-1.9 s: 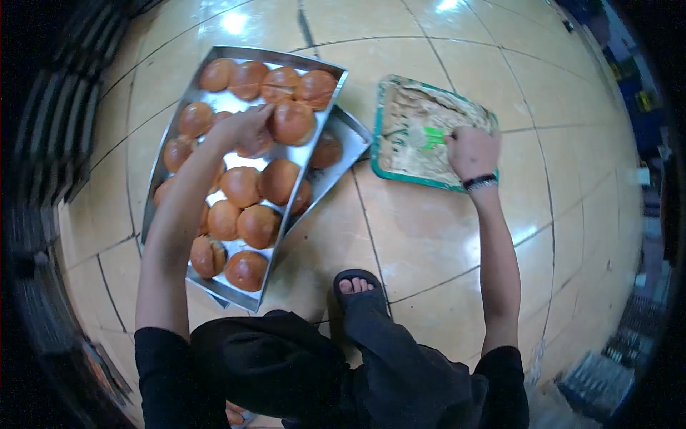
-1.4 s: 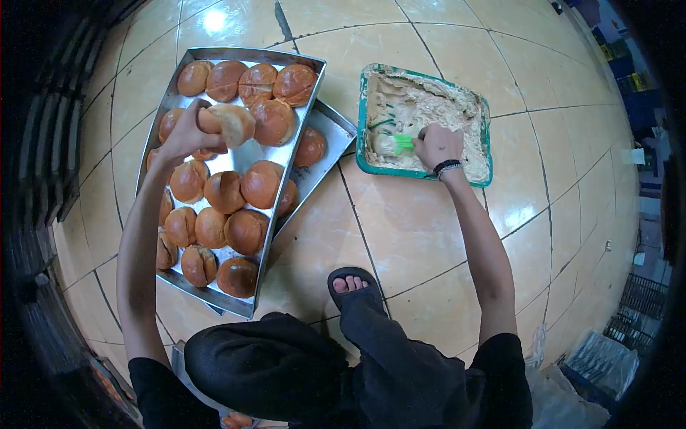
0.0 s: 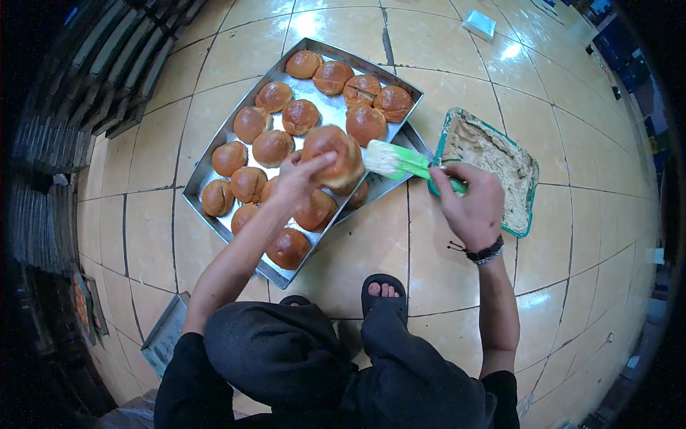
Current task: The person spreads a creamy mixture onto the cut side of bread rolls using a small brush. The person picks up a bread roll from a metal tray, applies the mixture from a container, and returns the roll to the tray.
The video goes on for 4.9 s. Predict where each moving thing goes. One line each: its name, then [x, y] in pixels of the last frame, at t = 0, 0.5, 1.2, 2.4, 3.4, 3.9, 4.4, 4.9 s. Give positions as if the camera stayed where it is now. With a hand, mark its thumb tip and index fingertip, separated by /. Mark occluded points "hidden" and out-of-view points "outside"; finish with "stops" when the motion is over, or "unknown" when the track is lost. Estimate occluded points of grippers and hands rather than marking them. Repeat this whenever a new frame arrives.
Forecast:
green pastry brush: [411, 163] [486, 169] [461, 186] [418, 159] [499, 171] [460, 168] [491, 155] [470, 162]
golden bread roll: [332, 158] [334, 130] stops
golden bread roll: [300, 117] [286, 117] [269, 118] [309, 133] [309, 99] stops
golden bread roll: [392, 103] [392, 103] [392, 103] [392, 103] [393, 106] [398, 95] [426, 135] [432, 155]
left hand: [333, 156]/[326, 148] [287, 136]/[313, 104] [271, 110]/[273, 107] [309, 122]/[310, 119] [387, 118]/[384, 88] [386, 87]/[383, 85] [401, 124]/[409, 115] [439, 147]/[430, 141]
right hand: [435, 172]/[441, 174] [499, 174]/[506, 179] [470, 193]/[474, 198] [441, 166]/[449, 169] [509, 179]/[510, 185] [470, 175]/[472, 178] [506, 167]/[505, 167] [482, 168]/[486, 176]

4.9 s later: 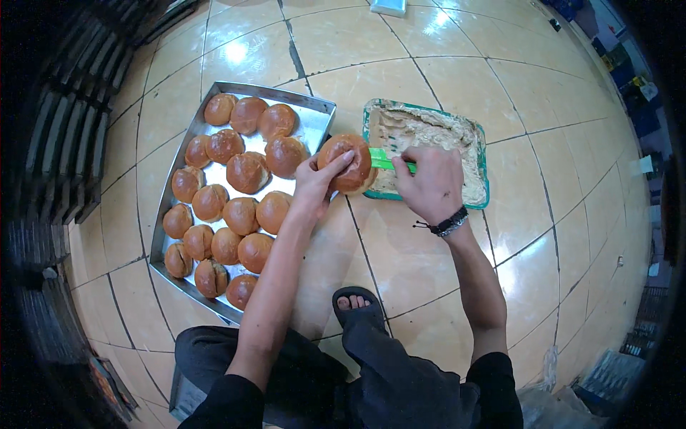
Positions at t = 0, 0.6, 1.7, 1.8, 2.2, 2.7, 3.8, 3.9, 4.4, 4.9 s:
green pastry brush: [383, 160] [443, 140] [407, 122] [381, 131] [360, 144] [369, 139] [423, 144] [409, 145] [413, 132] [413, 144]
golden bread roll: [346, 163] [306, 122] stops
golden bread roll: [278, 121] [279, 119] [308, 134] [317, 139] [327, 148] [317, 149] [278, 118] stops
golden bread roll: [249, 115] [249, 115] [249, 115] [249, 115] [249, 115] [249, 115] [229, 105] [222, 116] [276, 141] [318, 153]
left hand: [348, 155]/[343, 148] [287, 115]/[278, 104] [282, 133]/[294, 125] [294, 137]/[308, 129] [330, 154]/[326, 137] [309, 146]/[311, 135] [223, 106]/[220, 108] [211, 111]/[216, 110] [254, 129]/[266, 128] [296, 155]/[309, 133]
right hand: [398, 161]/[406, 168] [460, 148]/[461, 155] [425, 134]/[424, 138] [411, 137]/[413, 139] [384, 149]/[393, 155] [392, 149]/[393, 150] [428, 150]/[438, 153] [416, 151]/[424, 154] [421, 144]/[426, 146] [433, 154]/[437, 152]

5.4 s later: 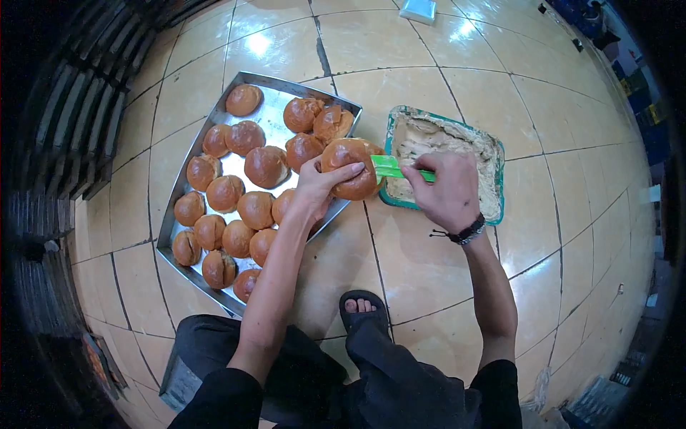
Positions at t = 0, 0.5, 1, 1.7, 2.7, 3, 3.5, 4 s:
green pastry brush: [388, 166] [425, 147] [464, 142] [436, 146] [396, 150] [419, 157] [429, 190] hidden
metal tray of rolls: [255, 189] [255, 189] [255, 189] [255, 189] [255, 189] [255, 189] [265, 187] [267, 176]
golden bread roll: [349, 168] [267, 101] [264, 108] stops
golden bread roll: [243, 100] [243, 100] [237, 95] [263, 118] [314, 155] [235, 91] [249, 88] [249, 88]
left hand: [360, 167]/[353, 152] [258, 99]/[258, 103] [252, 87]/[253, 89] [234, 131]/[239, 122] [309, 143]/[303, 139] [212, 98]/[225, 105] [236, 300]/[213, 291] [231, 315]/[213, 311]
right hand: [408, 170]/[417, 173] [443, 158]/[446, 161] [476, 154]/[481, 159] [445, 155]/[445, 158] [420, 156]/[428, 158] [442, 167]/[450, 169] [434, 213]/[430, 214] [432, 198]/[428, 197]

